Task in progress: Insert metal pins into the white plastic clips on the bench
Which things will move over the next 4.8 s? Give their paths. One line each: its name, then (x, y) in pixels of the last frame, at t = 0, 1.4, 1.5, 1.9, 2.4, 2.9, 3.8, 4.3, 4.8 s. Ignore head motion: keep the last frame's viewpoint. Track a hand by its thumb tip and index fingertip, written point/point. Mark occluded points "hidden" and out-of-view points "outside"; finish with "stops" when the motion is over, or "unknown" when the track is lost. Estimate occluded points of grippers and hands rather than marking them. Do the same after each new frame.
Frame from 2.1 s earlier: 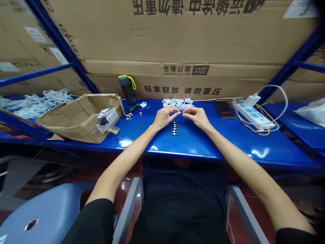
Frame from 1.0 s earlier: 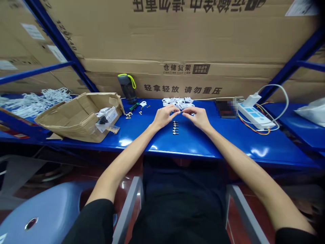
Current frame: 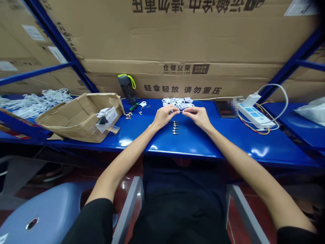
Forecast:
brass metal pin: (181, 112) (181, 113) (181, 113) (178, 116) (175, 119) stops
small white plastic clip: (182, 112) (182, 113) (182, 113) (179, 116) (175, 119) stops
left hand: (181, 112)/(179, 112) (181, 112)/(180, 113) (180, 112)/(180, 113) (177, 115)/(177, 116) (173, 118)/(174, 119) (173, 119)/(173, 120) (165, 112)/(167, 113) (168, 113)/(169, 114) (168, 113)/(168, 114)
right hand: (182, 113)/(183, 113) (181, 113)/(181, 114) (182, 112)/(181, 113) (182, 116)/(180, 117) (179, 119)/(177, 120) (179, 119)/(177, 120) (194, 114)/(192, 113) stops

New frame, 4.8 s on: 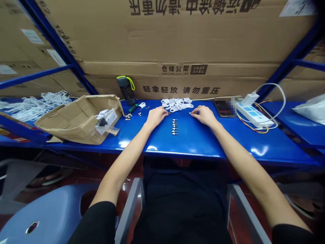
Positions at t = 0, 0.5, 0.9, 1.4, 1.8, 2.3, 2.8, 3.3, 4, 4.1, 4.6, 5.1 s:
brass metal pin: hidden (168, 113) (170, 114) (178, 114) (179, 114) (178, 114) (172, 112) (169, 112) hidden hidden hidden hidden
small white plastic clip: (190, 113) (190, 113) (190, 113) (181, 114) (181, 114) (181, 114) (188, 112) (190, 113) hidden hidden hidden hidden
left hand: (167, 114)/(168, 114) (166, 114)/(166, 114) (170, 113)/(169, 115) (177, 114)/(177, 115) (178, 114)/(177, 114) (178, 114)/(177, 114) (172, 113)/(171, 114) (168, 114)/(168, 114) (167, 134)/(167, 127) stops
right hand: (193, 114)/(191, 114) (192, 114)/(191, 115) (192, 113)/(191, 115) (181, 113)/(181, 115) (181, 113)/(181, 115) (182, 113)/(183, 114) (190, 113)/(188, 114) (193, 113)/(190, 114) (189, 137)/(188, 127) (189, 137)/(187, 127) (189, 136)/(187, 128) (191, 135)/(188, 128)

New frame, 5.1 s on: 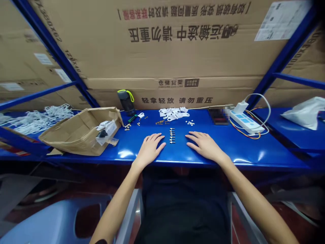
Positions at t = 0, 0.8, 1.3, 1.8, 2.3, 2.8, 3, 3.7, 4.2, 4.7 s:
left hand: (164, 142)/(165, 137) (166, 122)/(165, 120) (167, 123)/(168, 122) (168, 123)/(168, 124) (173, 119)/(173, 120) (174, 119)/(174, 119) (175, 120)/(174, 120) stops
right hand: (188, 143)/(185, 136) (188, 124)/(186, 123) (188, 122)/(185, 122) (185, 124)/(184, 125) (180, 120)/(181, 120) (178, 122)/(179, 119) (178, 123)/(178, 120) stops

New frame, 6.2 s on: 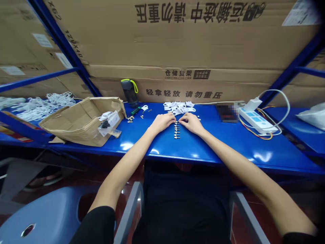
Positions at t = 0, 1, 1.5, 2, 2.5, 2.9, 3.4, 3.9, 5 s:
bunch of pins with white clips: (177, 131) (177, 131) (177, 131) (177, 131) (177, 131) (177, 131) (177, 131) (176, 130) (176, 125)
left hand: (175, 121)/(175, 121) (165, 133)/(166, 130) (165, 138)/(165, 130) (164, 138)/(165, 131) (169, 140)/(168, 129) (186, 127)/(186, 117) (174, 113)/(174, 112) (173, 112)/(174, 111) (161, 105)/(161, 106)
right hand: (180, 121)/(178, 122) (188, 130)/(184, 126) (194, 146)/(192, 133) (194, 146)/(192, 134) (193, 143)/(190, 133) (192, 114)/(185, 112) (179, 139)/(177, 133) (175, 137)/(173, 137) (181, 125)/(178, 121)

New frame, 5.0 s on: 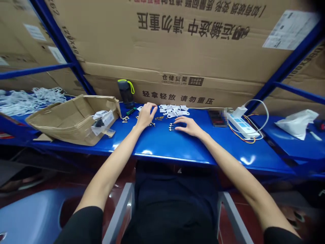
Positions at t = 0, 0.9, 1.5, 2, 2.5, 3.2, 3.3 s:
bunch of pins with white clips: (171, 127) (152, 125) hidden hidden hidden (148, 124) (148, 124)
left hand: (157, 107)/(157, 108) (153, 103)/(154, 105) (159, 118)/(158, 117) (156, 122)/(159, 119) (165, 115)/(165, 116) (172, 120)/(171, 123) (177, 123)/(176, 124)
right hand: (175, 128)/(173, 123) (155, 128)/(152, 129) (177, 125)/(172, 126) (194, 119)/(189, 118) (195, 118)/(190, 118) (191, 121)/(187, 121) (186, 124)/(182, 123)

